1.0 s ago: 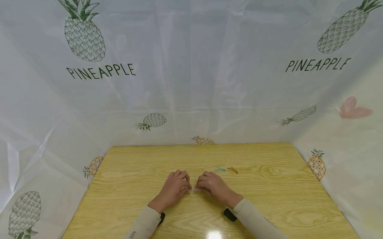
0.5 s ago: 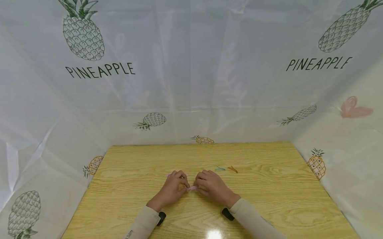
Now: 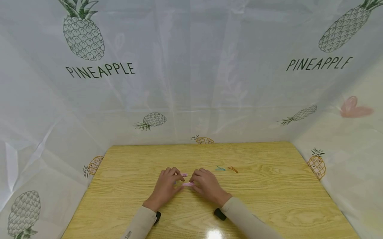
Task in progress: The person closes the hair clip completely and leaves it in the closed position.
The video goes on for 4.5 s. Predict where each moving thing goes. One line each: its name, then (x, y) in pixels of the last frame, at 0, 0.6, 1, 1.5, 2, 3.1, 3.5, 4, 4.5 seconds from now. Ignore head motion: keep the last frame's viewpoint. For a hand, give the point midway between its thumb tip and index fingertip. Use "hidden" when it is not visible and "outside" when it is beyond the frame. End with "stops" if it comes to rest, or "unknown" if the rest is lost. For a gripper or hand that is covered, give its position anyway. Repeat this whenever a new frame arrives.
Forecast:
left hand: (184, 188) (180, 187) (181, 186) (181, 186) (182, 186) (210, 178) (214, 175) (218, 174) (220, 175)
right hand: (190, 188) (186, 185) (185, 185) (185, 184) (186, 184) (220, 172) (225, 171) stops

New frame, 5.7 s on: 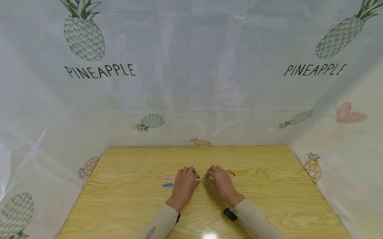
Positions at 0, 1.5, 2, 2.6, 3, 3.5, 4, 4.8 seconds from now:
light blue hair clip: (202, 179) (196, 187) (195, 181) (194, 179) stops
left hand: (200, 183) (193, 192) (192, 186) (192, 183) (193, 182) (194, 182) (195, 181) (215, 178)
right hand: (207, 183) (199, 191) (198, 185) (197, 183) (197, 181) (197, 181) (199, 180) (226, 172)

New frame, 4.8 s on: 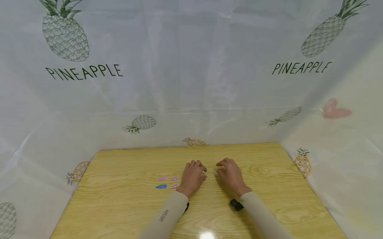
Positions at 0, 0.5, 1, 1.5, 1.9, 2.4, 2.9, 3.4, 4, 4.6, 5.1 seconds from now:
orange hair clip: (223, 171) (223, 171) (223, 170) (223, 171) (217, 173) (205, 177) (197, 181) (192, 184) (191, 189) (192, 190) (189, 186)
left hand: (208, 177) (216, 175) (221, 174) (222, 176) (217, 176) (204, 179) (196, 185) (190, 189) (188, 193) (189, 194) (187, 190)
right hand: (218, 171) (227, 172) (228, 175) (227, 176) (221, 177) (209, 182) (202, 186) (197, 188) (194, 193) (194, 192) (192, 189)

